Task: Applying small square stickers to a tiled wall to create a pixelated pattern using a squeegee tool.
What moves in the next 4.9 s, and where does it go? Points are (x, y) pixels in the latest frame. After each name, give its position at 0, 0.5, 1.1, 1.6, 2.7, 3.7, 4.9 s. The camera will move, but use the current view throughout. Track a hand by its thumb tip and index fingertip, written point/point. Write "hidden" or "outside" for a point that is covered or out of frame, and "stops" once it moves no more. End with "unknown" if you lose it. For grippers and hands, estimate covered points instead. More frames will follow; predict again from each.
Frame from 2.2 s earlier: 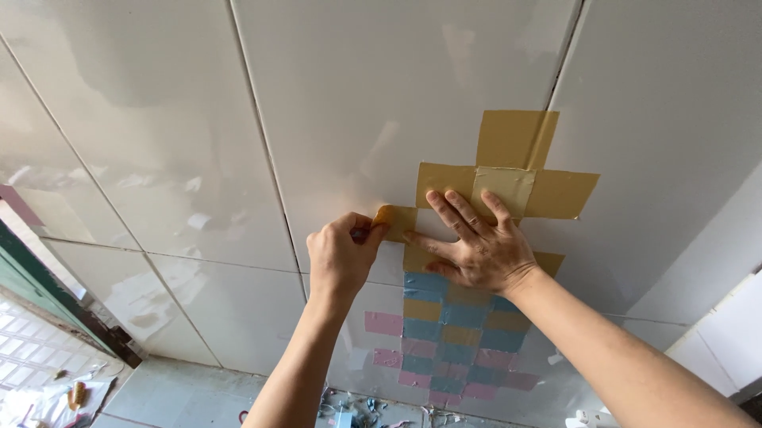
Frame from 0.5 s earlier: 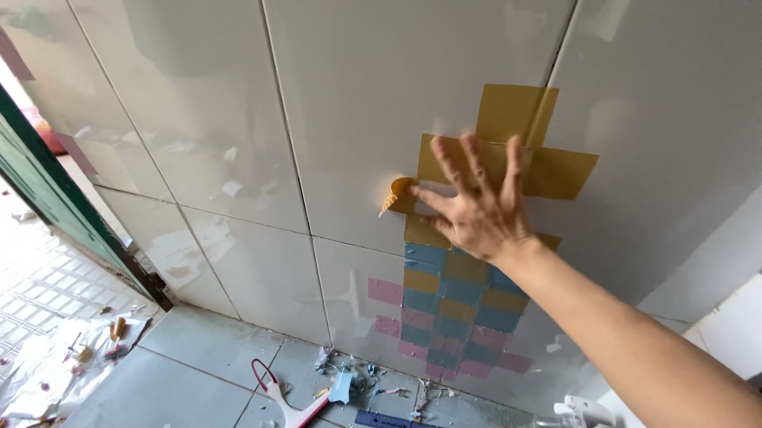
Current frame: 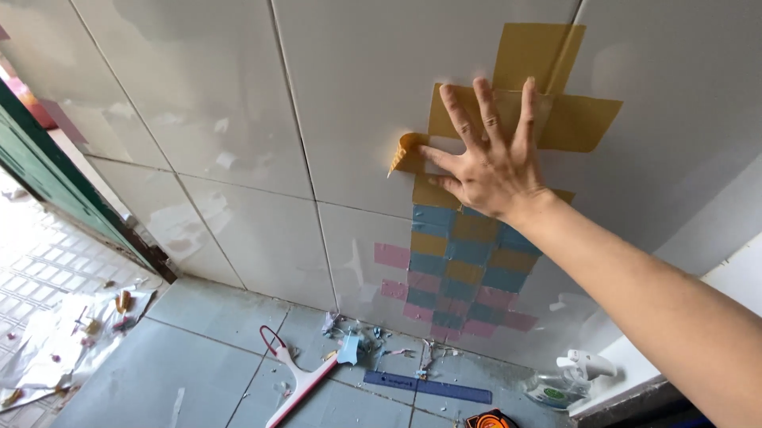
white slotted plastic squeegee with blue patch: hidden hidden (373, 162) (355, 151) (324, 142) (375, 223) (411, 171)
right hand: (428, 182)/(419, 145) (434, 158)/(414, 125) (437, 160)/(447, 110) (431, 163)/(405, 135) (431, 168)/(438, 126) (630, 31)/outside (422, 244)/(392, 175)

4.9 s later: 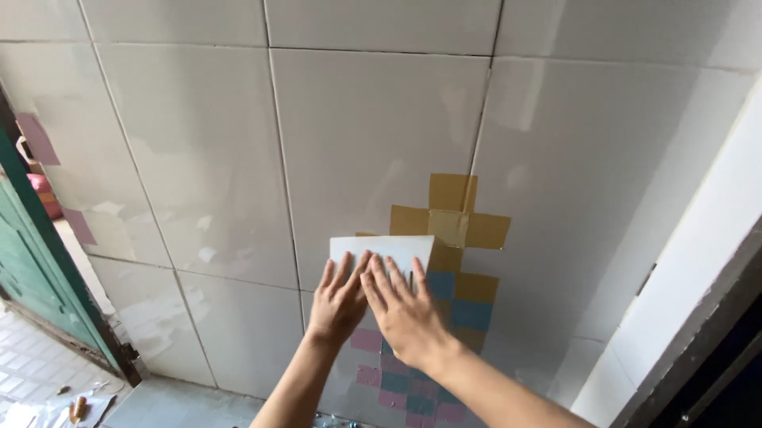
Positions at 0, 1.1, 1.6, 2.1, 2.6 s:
white slotted plastic squeegee with blue patch: (381, 262) (366, 274) (366, 269) (365, 251) (378, 271)
left hand: (358, 280)/(374, 261) (346, 288)/(362, 268) (349, 282)/(361, 262) (348, 267)/(359, 249) (347, 305)/(368, 275)
right hand: (392, 318)/(367, 265) (387, 295)/(367, 267) (394, 298)/(369, 265) (383, 277)/(365, 250) (390, 295)/(374, 268)

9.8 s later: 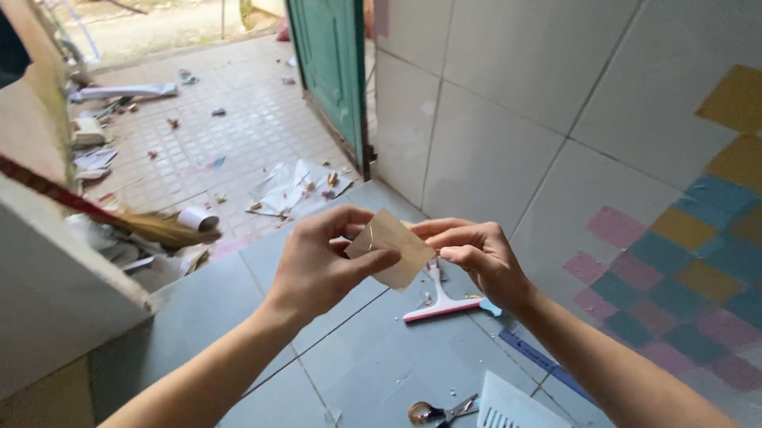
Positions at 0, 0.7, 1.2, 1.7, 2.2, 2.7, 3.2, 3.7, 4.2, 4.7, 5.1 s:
gold square sticker: (426, 232) (699, 235) outside outside outside outside outside outside outside outside outside
pale beige square piece: (392, 250) (711, 269) outside outside (739, 186) (551, 381) hidden hidden hidden hidden hidden
left hand: (396, 254)/(383, 230) (682, 253)/(720, 243) outside outside (715, 192)/(700, 196) (550, 378)/(551, 377) unknown
right hand: (444, 253)/(416, 248) (726, 259)/(698, 262) outside outside outside outside outside outside outside outside outside

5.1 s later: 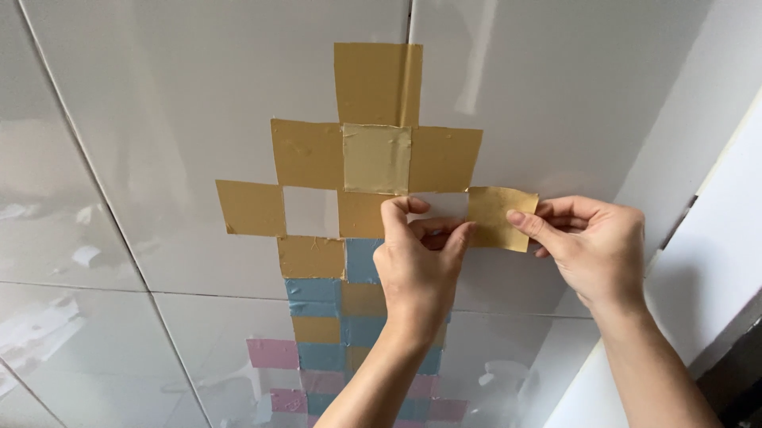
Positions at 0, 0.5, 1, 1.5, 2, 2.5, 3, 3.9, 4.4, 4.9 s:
left hand: (470, 227)/(426, 217) (470, 226)/(426, 214) (446, 230)/(429, 209) (468, 233)/(457, 233) (461, 232)/(444, 234) (453, 236)/(447, 239) (451, 266)/(473, 243) (488, 279)/(483, 225) (455, 339)/(458, 303) unknown

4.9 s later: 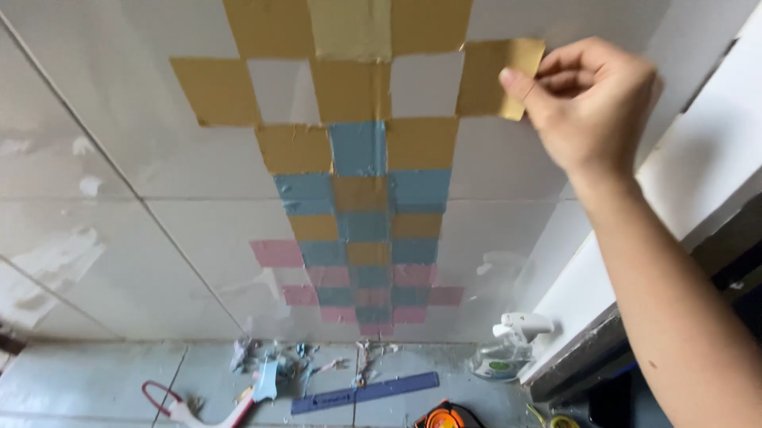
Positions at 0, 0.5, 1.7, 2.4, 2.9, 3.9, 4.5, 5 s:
white slotted plastic squeegee with blue patch: hidden (421, 312) (473, 112) (473, 128) (461, 140) (485, 37) (442, 21) (447, 52)
gold square sticker: (498, 78) (504, 65) (499, 23) stops
right hand: (506, 68)/(537, 75) (511, 67)/(534, 77) (514, 98)/(530, 96) (520, 106)/(527, 109) (508, 119)/(514, 120) (557, 70)/(596, 33) (634, 218)/(607, 212) unknown

